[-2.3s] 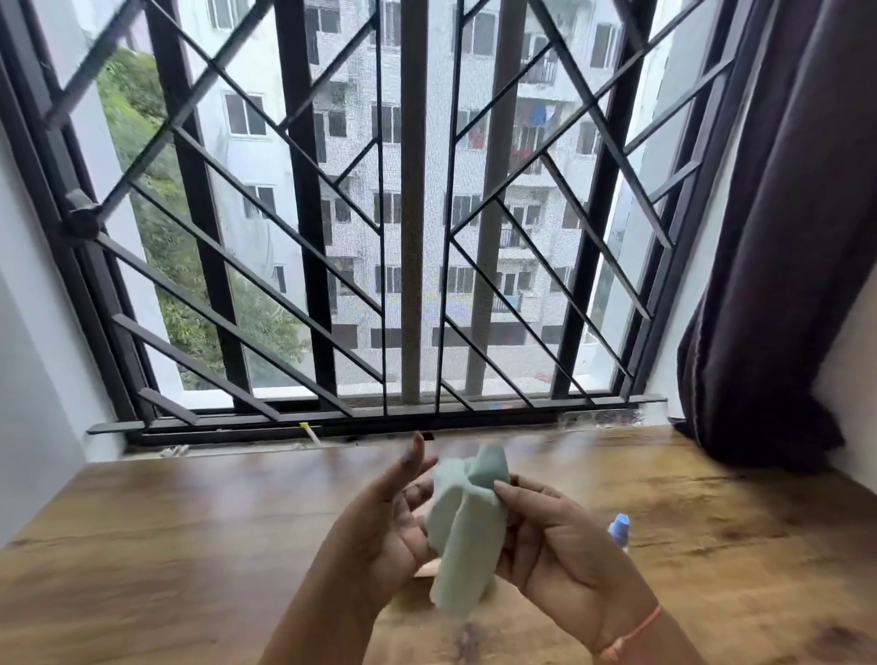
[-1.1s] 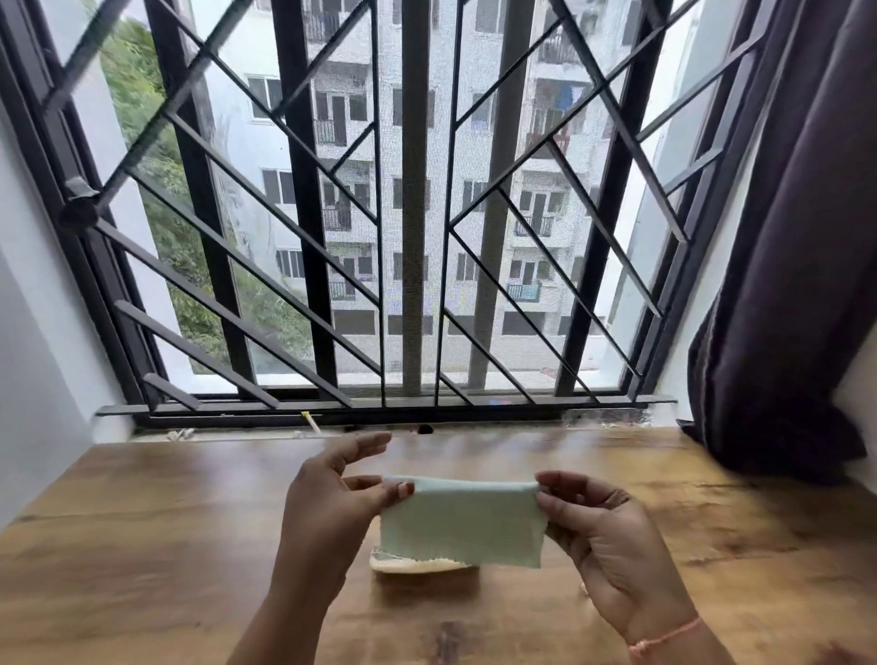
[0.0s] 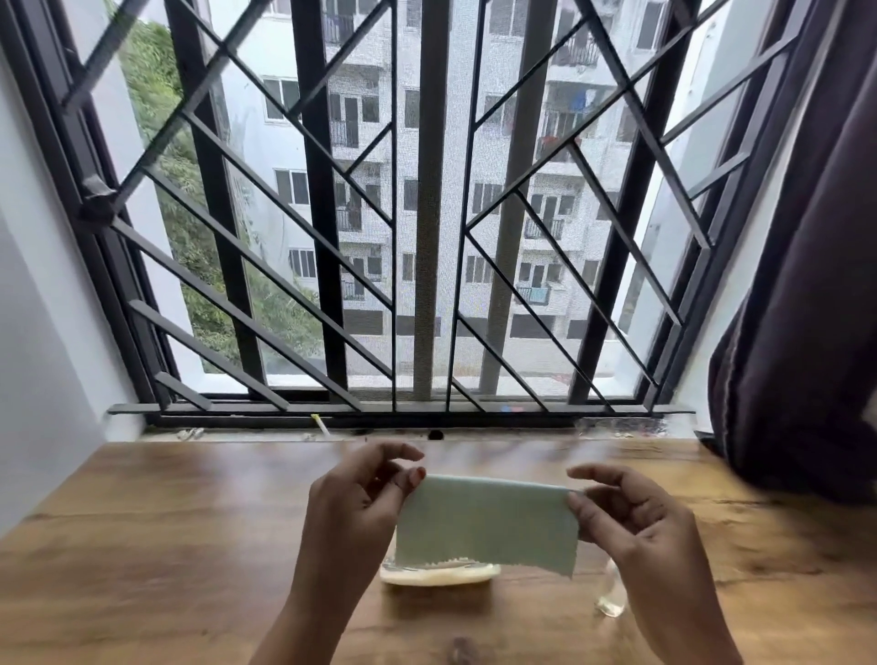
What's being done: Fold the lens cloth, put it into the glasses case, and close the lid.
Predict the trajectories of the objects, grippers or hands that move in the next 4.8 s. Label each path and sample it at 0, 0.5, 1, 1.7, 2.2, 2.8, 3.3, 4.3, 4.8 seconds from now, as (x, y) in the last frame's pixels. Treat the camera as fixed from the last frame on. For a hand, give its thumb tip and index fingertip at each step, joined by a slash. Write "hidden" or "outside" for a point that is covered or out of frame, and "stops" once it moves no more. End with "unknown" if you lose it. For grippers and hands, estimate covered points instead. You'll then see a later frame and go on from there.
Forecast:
pale green lens cloth: (486, 522) (489, 567) (504, 517) (511, 544) (509, 555) (511, 529) (498, 538) (455, 544) (432, 553)
left hand: (415, 471)/(421, 466) (485, 504)/(493, 466) (515, 491)/(511, 446) (486, 562)/(477, 513) (467, 545)/(470, 480) (485, 531)/(466, 464) (471, 535)/(462, 475) (417, 604)/(401, 588) (418, 612)/(396, 603)
right hand: (564, 505)/(564, 487) (490, 529)/(495, 463) (480, 554)/(493, 452) (528, 542)/(520, 484) (542, 561)/(526, 499) (543, 519)/(532, 488) (508, 568)/(498, 533) (465, 550)/(462, 531) (432, 552)/(449, 545)

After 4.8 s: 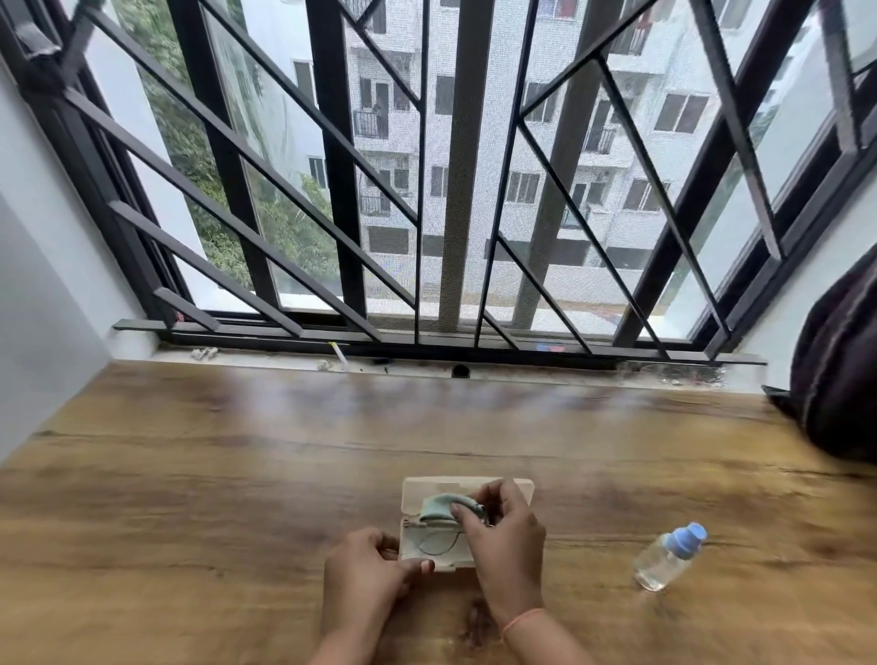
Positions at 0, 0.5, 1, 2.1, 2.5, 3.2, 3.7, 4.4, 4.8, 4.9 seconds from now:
cream plastic glasses case: (452, 532) (461, 531) (454, 537) (468, 539) (469, 539) (331, 486) (340, 491) (293, 490) stops
left hand: (435, 569)/(412, 557) (434, 571)/(411, 557) (435, 573)/(410, 560) (422, 548)/(411, 559) (418, 544)/(413, 550) (317, 543)/(312, 548) (324, 550)/(318, 546) (286, 533)/(260, 528) (289, 534)/(275, 529) (290, 534)/(279, 531)
right hand: (454, 508)/(474, 504) (485, 514)/(498, 499) (471, 502)/(465, 491) (505, 532)/(522, 522) (499, 557)/(517, 538) (371, 443)/(373, 432) (380, 449)/(377, 446) (315, 438)/(328, 437) stops

